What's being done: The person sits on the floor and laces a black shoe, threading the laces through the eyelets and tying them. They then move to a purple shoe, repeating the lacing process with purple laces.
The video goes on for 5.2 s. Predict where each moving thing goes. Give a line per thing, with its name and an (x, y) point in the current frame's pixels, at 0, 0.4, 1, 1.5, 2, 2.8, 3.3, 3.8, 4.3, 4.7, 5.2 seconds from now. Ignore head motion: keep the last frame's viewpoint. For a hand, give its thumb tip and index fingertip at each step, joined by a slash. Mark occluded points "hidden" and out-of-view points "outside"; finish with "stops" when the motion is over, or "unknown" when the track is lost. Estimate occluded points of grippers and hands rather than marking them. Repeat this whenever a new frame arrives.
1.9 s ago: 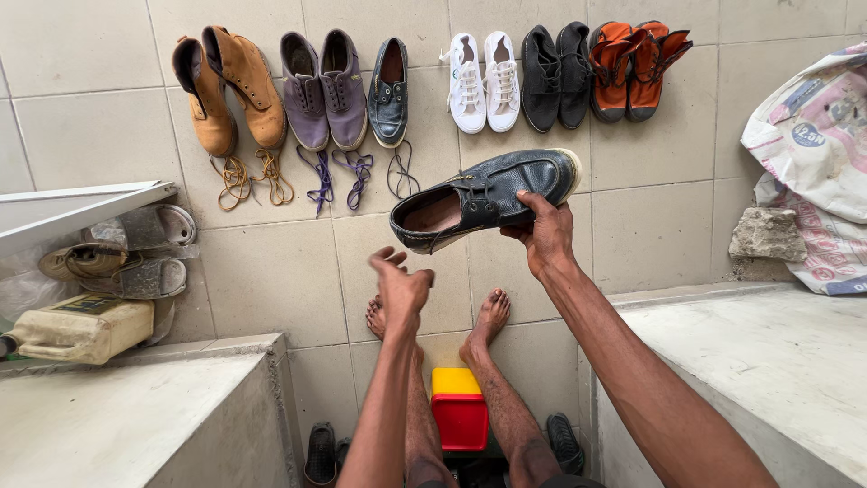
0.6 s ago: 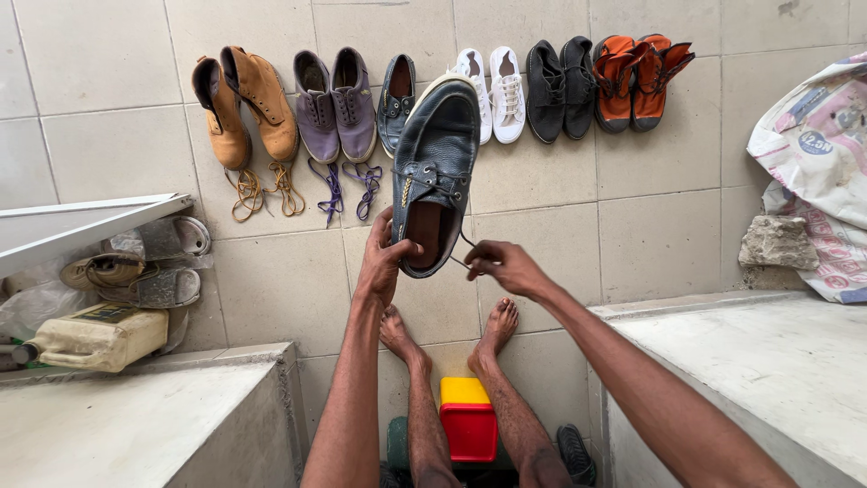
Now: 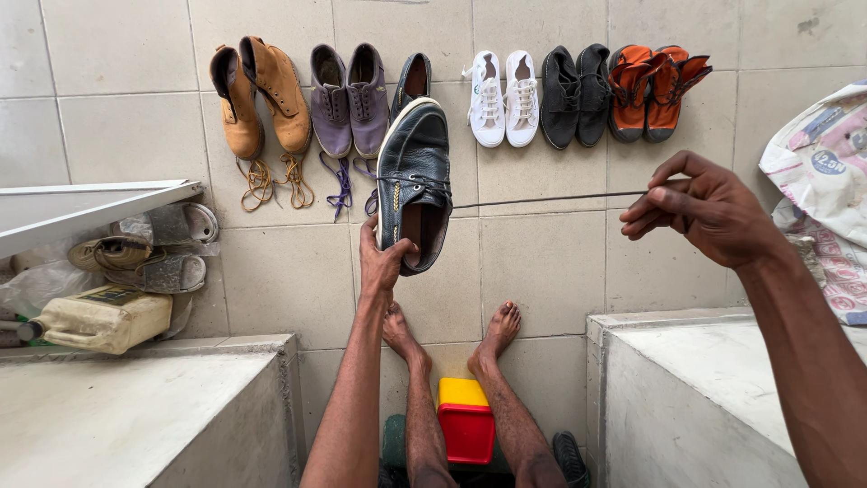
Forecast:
black leather boat shoe: (415, 183) (440, 194) (470, 209) (472, 210) (473, 213) (470, 212) (480, 213) (483, 211) (449, 198) (439, 191) (469, 186)
black shoelace: (522, 202) (566, 163) (492, 226) (493, 226) (486, 221) (467, 188) (485, 189) (488, 188) (473, 216) (457, 267) (458, 262)
left hand: (412, 249)/(377, 216) (429, 259)/(396, 218) (449, 268)/(414, 217) (451, 269)/(417, 217) (453, 269)/(422, 216) (457, 265)/(421, 216) (458, 265)/(431, 220) (456, 262)/(434, 218) (442, 246)/(405, 216) (431, 241)/(397, 216) (445, 259)/(422, 213)
right hand: (661, 190)/(652, 185) (724, 100)/(703, 112) (500, 223)/(498, 215) (503, 221)/(503, 214) (497, 223)/(500, 217) (489, 221)/(482, 199) (501, 220)/(493, 220) (503, 216)/(497, 213) (510, 241)/(506, 234) (484, 354)/(481, 347) (457, 379)/(452, 373)

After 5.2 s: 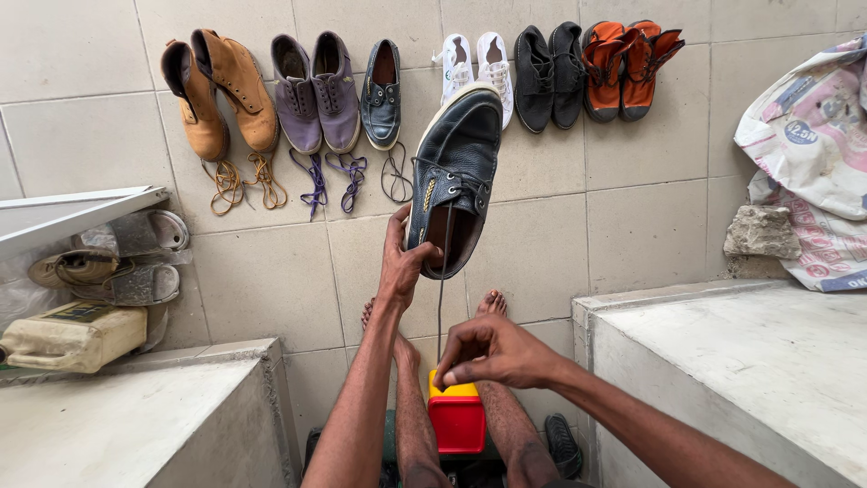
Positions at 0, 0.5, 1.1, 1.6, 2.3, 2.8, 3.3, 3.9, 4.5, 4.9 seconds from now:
black leather boat shoe: (455, 176) (465, 175) (479, 180) (480, 194) (469, 172) (462, 173) (469, 176) (460, 174) (442, 162) (411, 162)
black shoelace: (446, 258) (464, 204) (495, 201) (484, 175) (494, 183) (490, 181) (497, 186) (482, 192) (469, 179) (485, 206)
left hand: (435, 254)/(409, 206) (446, 263)/(414, 203) (453, 269)/(428, 210) (460, 269)/(433, 210) (454, 257)/(419, 202) (453, 258)/(417, 208) (466, 258)/(425, 210) (450, 250)/(418, 217) (447, 239)/(411, 209) (436, 232)/(397, 214)
right hand: (450, 378)/(445, 371) (507, 229)/(515, 220) (518, 206)/(518, 204) (486, 181)/(496, 179) (493, 212)/(507, 205) (512, 206)/(506, 194) (510, 195)/(513, 185) (516, 233)/(508, 238) (476, 223)/(480, 218) (544, 273)/(557, 281)

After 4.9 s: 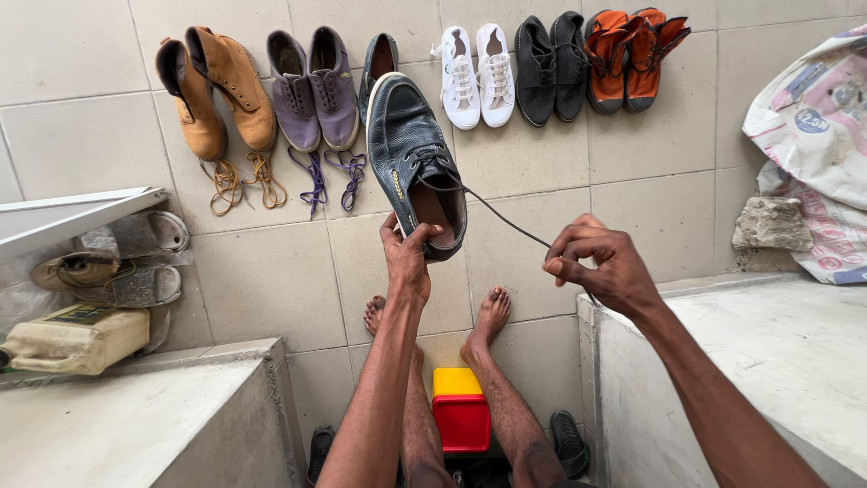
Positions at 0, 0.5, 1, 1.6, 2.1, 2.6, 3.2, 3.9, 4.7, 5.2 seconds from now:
black leather boat shoe: (413, 163) (443, 158) (443, 180) (447, 217) (482, 251) (455, 230) (455, 229) (485, 237) stops
black shoelace: (488, 206) (474, 169) (471, 194) (461, 222) (475, 217) (470, 216) (477, 191) (471, 210) (462, 218) (467, 224)
left hand: (439, 232)/(400, 215) (489, 244)/(430, 219) (492, 259)/(438, 239) (485, 288)/(436, 250) (461, 266)/(484, 233) (449, 263)/(444, 229) (450, 254)/(437, 227) (477, 266)/(473, 234) (470, 266)/(464, 238) (463, 264)/(461, 233)
right hand: (548, 272)/(561, 280) (493, 207)/(492, 197) (478, 209)/(474, 220) (466, 256)/(468, 214) (503, 258)/(481, 245) (503, 222)/(501, 190) (518, 152)/(524, 163) (483, 210)/(484, 197) (479, 211)/(472, 192) (496, 224)/(503, 198)

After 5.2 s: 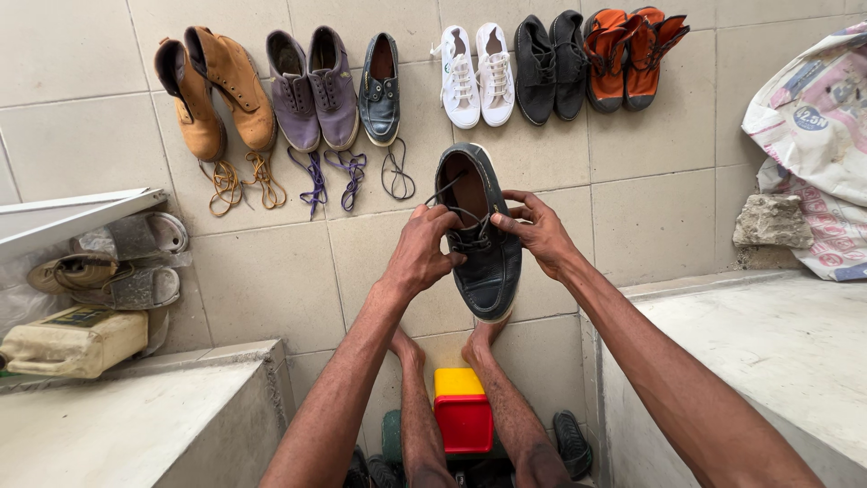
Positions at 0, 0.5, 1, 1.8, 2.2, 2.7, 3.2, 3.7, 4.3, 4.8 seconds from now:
black leather boat shoe: (480, 233) (475, 223) (477, 237) (475, 232) (472, 232) (448, 189) (457, 151) (437, 149) (434, 171) (421, 191)
black shoelace: (467, 225) (462, 221) (441, 197) (458, 206) (448, 223) (434, 182) (453, 141) (434, 127) (432, 138) (426, 162)
left hand: (463, 264)/(461, 233) (397, 207)/(416, 225) (440, 192)/(441, 181) (442, 212)/(450, 197) (427, 242)/(450, 204) (418, 209)/(437, 156) (417, 121)/(432, 110) (420, 153)/(419, 144) (411, 165)/(410, 153) (384, 166)/(380, 152)
right hand: (495, 225)/(502, 199) (503, 215)/(500, 189) (500, 221)/(498, 197) (498, 202)/(491, 184) (487, 189)/(478, 195) (517, 207)/(527, 185) (470, 213)/(477, 206) (451, 147)/(449, 146) (433, 148)/(457, 114) (416, 158)/(425, 149)

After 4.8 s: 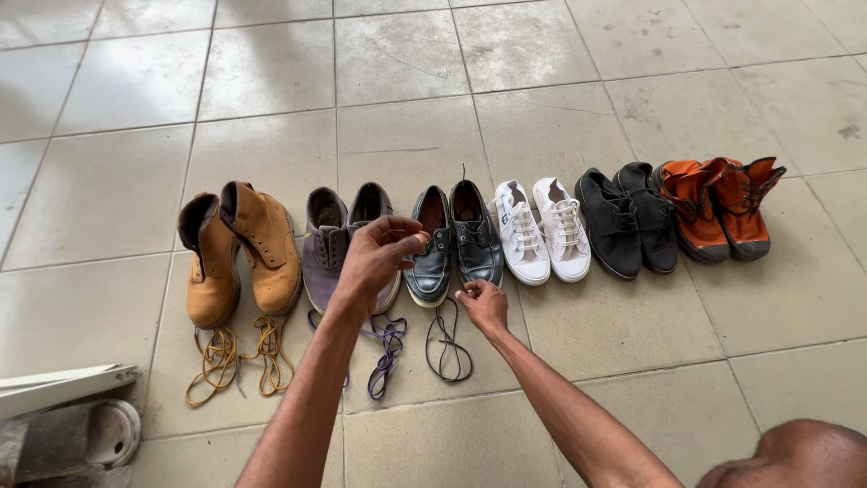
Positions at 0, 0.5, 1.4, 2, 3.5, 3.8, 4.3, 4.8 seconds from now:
black leather boat shoe: (429, 244) (449, 247) (411, 186) (370, 272) (409, 311) (391, 300) (459, 324) (455, 334)
black shoelace: (447, 344) (447, 344) (447, 344) (447, 344) (512, 256) (521, 274) (477, 274) (507, 249)
left hand: (425, 236)/(421, 227) (436, 225)/(432, 212) (434, 212)/(393, 172) (385, 253)/(368, 260) (399, 270)/(402, 279) (384, 265)/(385, 273) (465, 304)/(459, 274) (459, 303)/(457, 308)
right hand: (458, 295)/(468, 287) (445, 278)/(459, 295) (454, 256)/(456, 235) (465, 256)/(460, 256) (516, 236)/(515, 228) (542, 228)/(541, 221) (491, 260)/(480, 243) (575, 184)/(574, 180)

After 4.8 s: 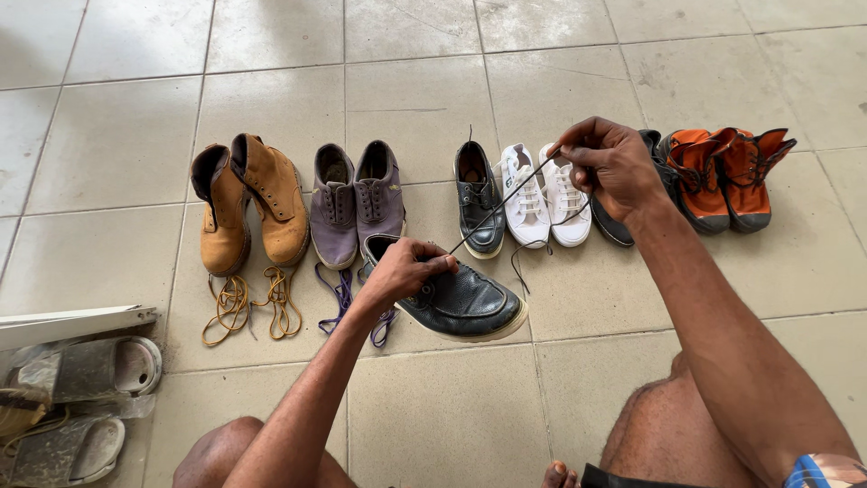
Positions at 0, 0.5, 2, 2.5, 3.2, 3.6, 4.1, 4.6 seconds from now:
black leather boat shoe: (447, 291) (464, 287) (456, 284) (453, 288) (455, 284) (451, 279) (458, 271) (481, 230)
black shoelace: (499, 207) (485, 255) (505, 265) (505, 273) (448, 242) (452, 239) (449, 234) (385, 192)
left hand: (452, 260)/(451, 266) (467, 258)/(467, 263) (451, 247)/(442, 227) (439, 235)/(434, 242) (437, 232)/(422, 231) (445, 244)/(443, 234) (424, 234)/(423, 236) (265, 181)/(258, 178)
right hand: (566, 146)/(565, 142) (480, 253)/(467, 227) (463, 245)/(459, 241) (457, 254)/(452, 240) (453, 246)/(456, 232) (457, 237)/(451, 225) (465, 227)/(469, 228) (496, 191)/(498, 193)

